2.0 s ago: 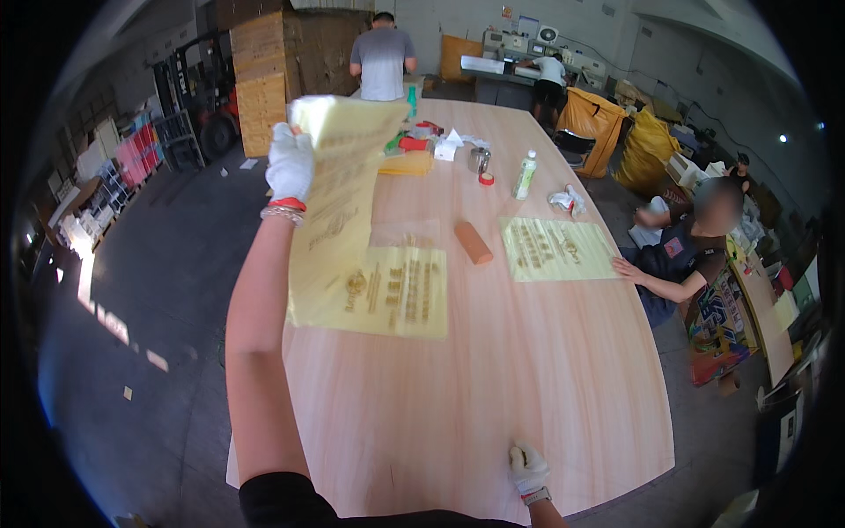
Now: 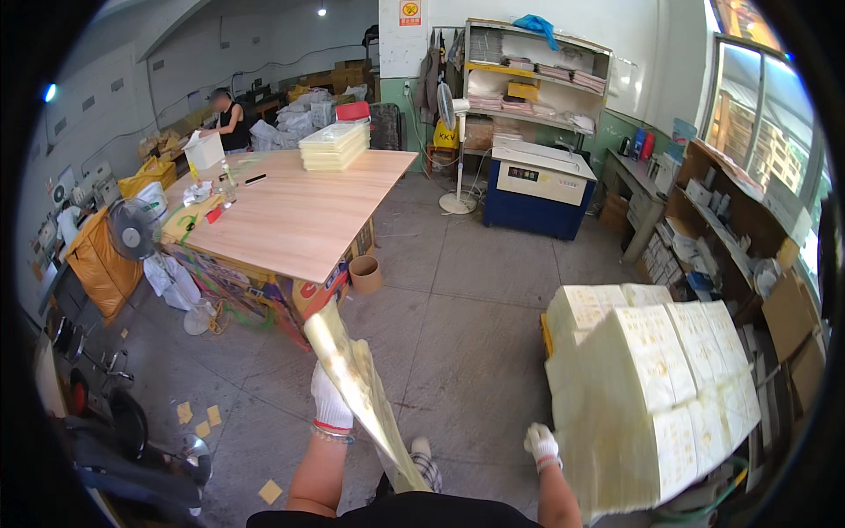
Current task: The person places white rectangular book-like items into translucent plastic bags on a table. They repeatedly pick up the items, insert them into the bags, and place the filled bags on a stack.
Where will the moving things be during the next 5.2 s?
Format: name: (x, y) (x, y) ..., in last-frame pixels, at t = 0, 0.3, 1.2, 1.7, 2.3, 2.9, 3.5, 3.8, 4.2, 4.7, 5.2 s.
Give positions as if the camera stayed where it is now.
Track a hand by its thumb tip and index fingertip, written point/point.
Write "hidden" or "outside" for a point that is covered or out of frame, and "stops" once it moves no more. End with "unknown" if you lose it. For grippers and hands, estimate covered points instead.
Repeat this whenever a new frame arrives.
bundle of yellowish printed plastic bags: (367, 403) (411, 268) (446, 152) (427, 126) (385, 114) (338, 121) (283, 135) (255, 150) (243, 172) stops
left hand: (327, 354)/(344, 347) (387, 265)/(397, 265) (434, 158)/(435, 157) (418, 133)/(419, 131) (378, 113)/(378, 111) (322, 122)/(320, 123) (272, 120)/(272, 122) (238, 138)/(238, 140) (226, 163)/(223, 165) (270, 176)/(267, 178) (269, 162)/(264, 162)
right hand: (528, 439)/(529, 432) (535, 381)/(538, 382) (504, 181)/(503, 181) (446, 155)/(447, 141) (407, 135)/(402, 133) (355, 130)/(352, 131) (289, 138)/(286, 142) (263, 150)/(258, 155) (246, 170)/(239, 174) (252, 172)/(245, 173) (253, 160)/(245, 158)

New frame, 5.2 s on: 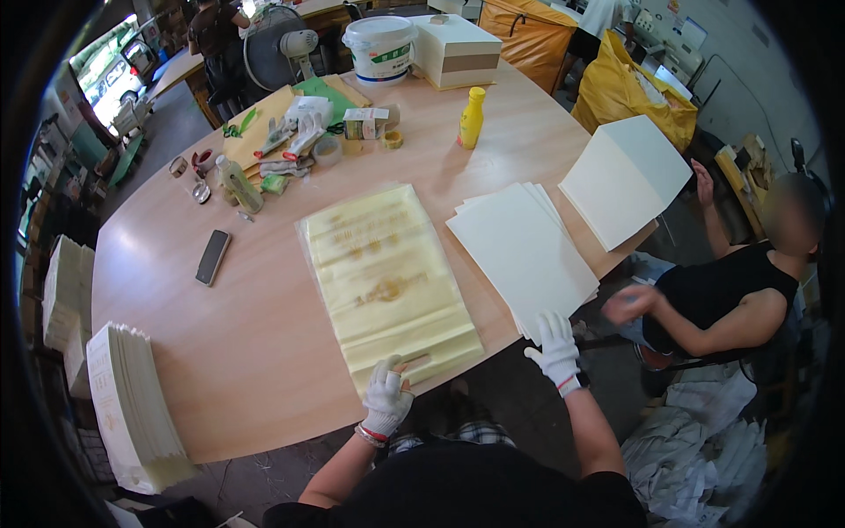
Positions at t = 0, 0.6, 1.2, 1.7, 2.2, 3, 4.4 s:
white rectangular booklet: (522, 264) (521, 308) (515, 332) (427, 313) (459, 352) (414, 347) (270, 358)
translucent bag with gold print: hidden hidden hidden hidden (393, 282) (395, 302) (275, 368)
left hand: (406, 383)/(403, 366) (499, 336)/(503, 327) (433, 362)/(421, 353) (415, 344)/(413, 334) (424, 299)/(421, 276) (375, 400)/(370, 394) (328, 470)/(325, 470)
right hand: (530, 350)/(541, 318) (532, 366)/(528, 360) (519, 366)/(520, 365) (455, 356)/(446, 340) (499, 380)/(497, 372) (480, 362)/(480, 328) (520, 340)/(526, 303)

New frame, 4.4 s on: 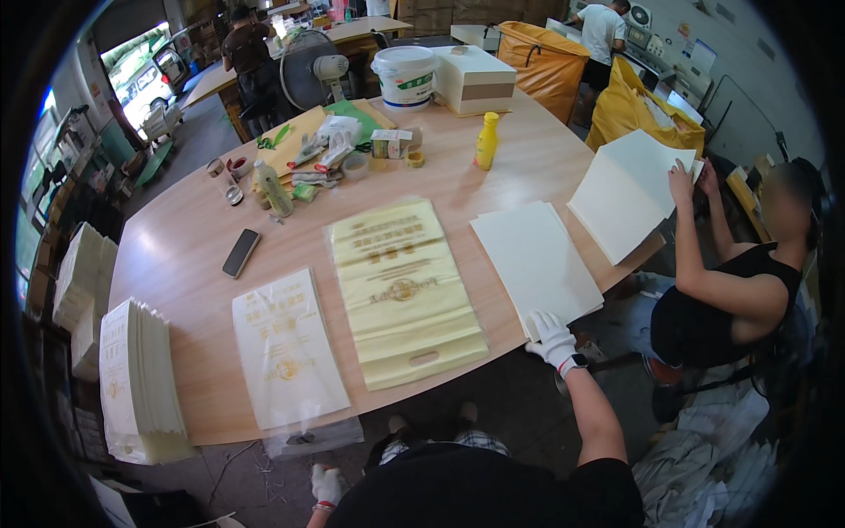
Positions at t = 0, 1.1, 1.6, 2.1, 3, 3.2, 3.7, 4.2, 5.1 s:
white rectangular booklet: (536, 268) (505, 344) (444, 310) (473, 344) (436, 339) (441, 317) (425, 354) (382, 350) (400, 338)
translucent bag with gold print: hidden hidden hidden (409, 276) (372, 290) (395, 286) (402, 291) (376, 338) (403, 349)
left hand: (331, 468)/(328, 468) (443, 372)/(438, 357) (422, 338)/(422, 335) (461, 307)/(468, 289) (474, 308)/(480, 287) (492, 331)/(496, 315) (370, 362)/(369, 360) (375, 406)/(366, 405) (379, 433)/(380, 430)
right hand: (528, 347)/(534, 311) (503, 377)/(504, 374) (459, 353)/(457, 338) (498, 369)/(501, 360) (489, 362)/(489, 356) (473, 335)/(478, 321) (474, 337)/(468, 301) (452, 363)/(439, 334) (483, 391)/(479, 381)

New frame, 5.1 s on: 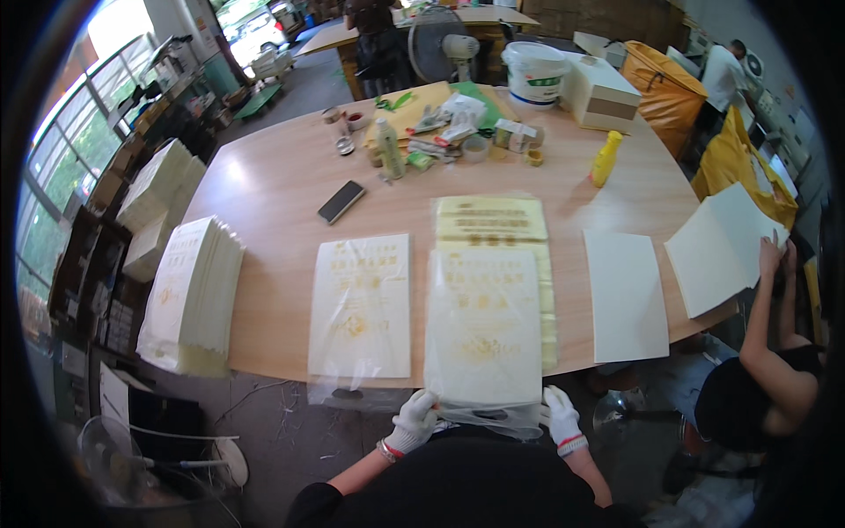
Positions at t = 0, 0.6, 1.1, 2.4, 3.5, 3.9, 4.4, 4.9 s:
white rectangular booklet: (483, 327) (362, 301) stops
translucent bag with gold print: (483, 339) (360, 314) stops
white rectangular booklet: (627, 296) (627, 296) (627, 296) (627, 296) (584, 358) (601, 329) (534, 365) (517, 327)
translucent bag with gold print: hidden hidden hidden (496, 265) (503, 269) (503, 281) (504, 271) (523, 265)
left hand: (429, 411)/(432, 410) (329, 413)/(326, 409) (495, 349)/(492, 344) (503, 274)/(503, 277) (549, 369)/(554, 360) (539, 368)/(540, 335) (542, 301)/(551, 294) (494, 315)/(497, 298)
right hand: (539, 403)/(538, 392) (417, 394)/(420, 396) (525, 397)/(521, 395) (519, 328)/(530, 316) (608, 389)/(601, 384) (570, 375)/(581, 359) (547, 391)/(554, 383) (569, 319)/(578, 297)

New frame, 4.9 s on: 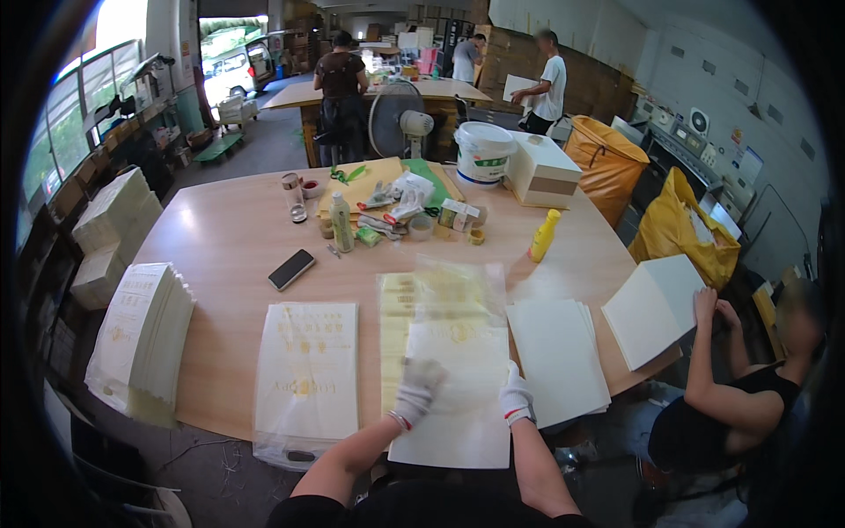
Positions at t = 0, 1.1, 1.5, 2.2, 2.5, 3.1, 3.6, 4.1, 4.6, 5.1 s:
white rectangular booklet: (454, 393) (381, 369) (306, 367) stops
translucent bag with gold print: (457, 337) (379, 384) (309, 382) stops
white rectangular booklet: (558, 360) (558, 360) (558, 360) (558, 360) (558, 360) (558, 356) (533, 414) (541, 411) (464, 392) (438, 403)
left hand: (431, 384)/(434, 368) (316, 453)/(325, 462) (267, 433)/(255, 416) (440, 387)/(439, 393) (438, 345)/(439, 334) (460, 399)/(466, 377) (495, 433)/(496, 427) (462, 382)/(453, 345) (499, 414)/(506, 389) (393, 385)/(390, 372)
right hand: (505, 382)/(512, 362) (429, 434)/(423, 424) (354, 457)/(356, 458) (449, 399)/(449, 400) (446, 386)/(457, 373) (531, 426)/(549, 396) (551, 438)/(539, 438) (517, 461)/(523, 448) (480, 419)/(485, 409) (490, 392)/(496, 371)

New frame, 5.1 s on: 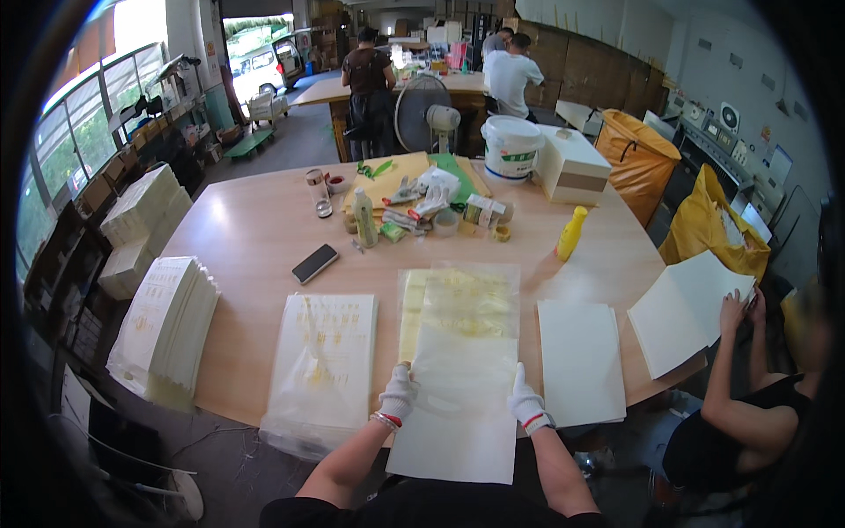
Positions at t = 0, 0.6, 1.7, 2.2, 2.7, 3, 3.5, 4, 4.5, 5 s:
white rectangular booklet: (457, 403) (447, 391) (329, 358) stops
translucent bag with gold print: (459, 337) (446, 402) (327, 371) stops
white rectangular booklet: (582, 362) (582, 362) (582, 362) (582, 362) (582, 362) (589, 363) (555, 427) (539, 418) (468, 404) (467, 408)
translucent bag with gold print: hidden hidden hidden (455, 353) (461, 349) (469, 349) (463, 352) (463, 352) (476, 345) (466, 381)
left hand: (414, 381)/(412, 368) (383, 465)/(385, 464) (457, 414)/(453, 412) (442, 350)/(445, 352) (469, 360)/(470, 336) (470, 393)/(476, 374) (501, 442)/(510, 433) (474, 365)/(467, 334) (476, 418)/(490, 398) (402, 446)/(405, 435)
right hand: (512, 395)/(520, 374) (507, 474)/(509, 458) (471, 462)/(468, 460) (477, 401)/(489, 395) (492, 420)/(494, 403) (545, 421)/(561, 403) (566, 453)/(554, 451) (519, 464)/(523, 453) (516, 399)/(536, 382) (504, 452)/(522, 420)

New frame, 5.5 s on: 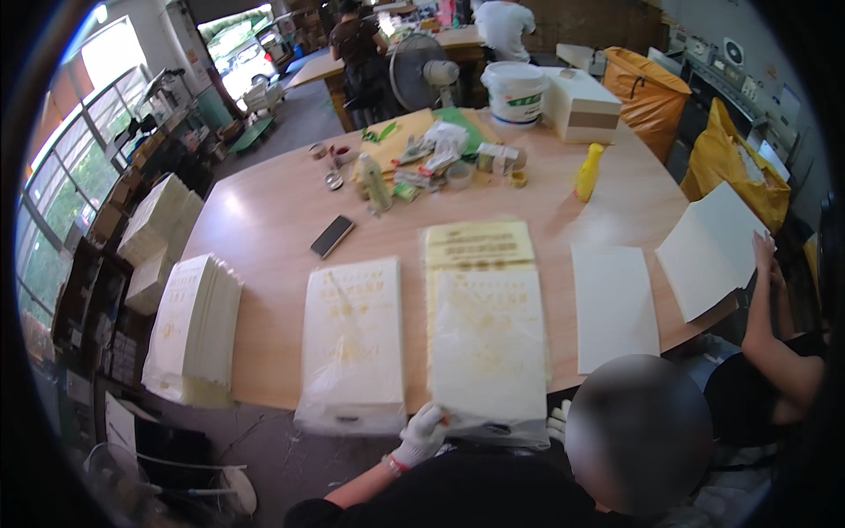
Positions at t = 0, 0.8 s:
white rectangular booklet: (487, 346) (349, 334)
translucent bag with gold print: (487, 359) (349, 347)
left hand: (438, 424)/(441, 424) (452, 392)/(450, 377)
right hand: (551, 415)/(548, 406) (458, 429)/(457, 429)

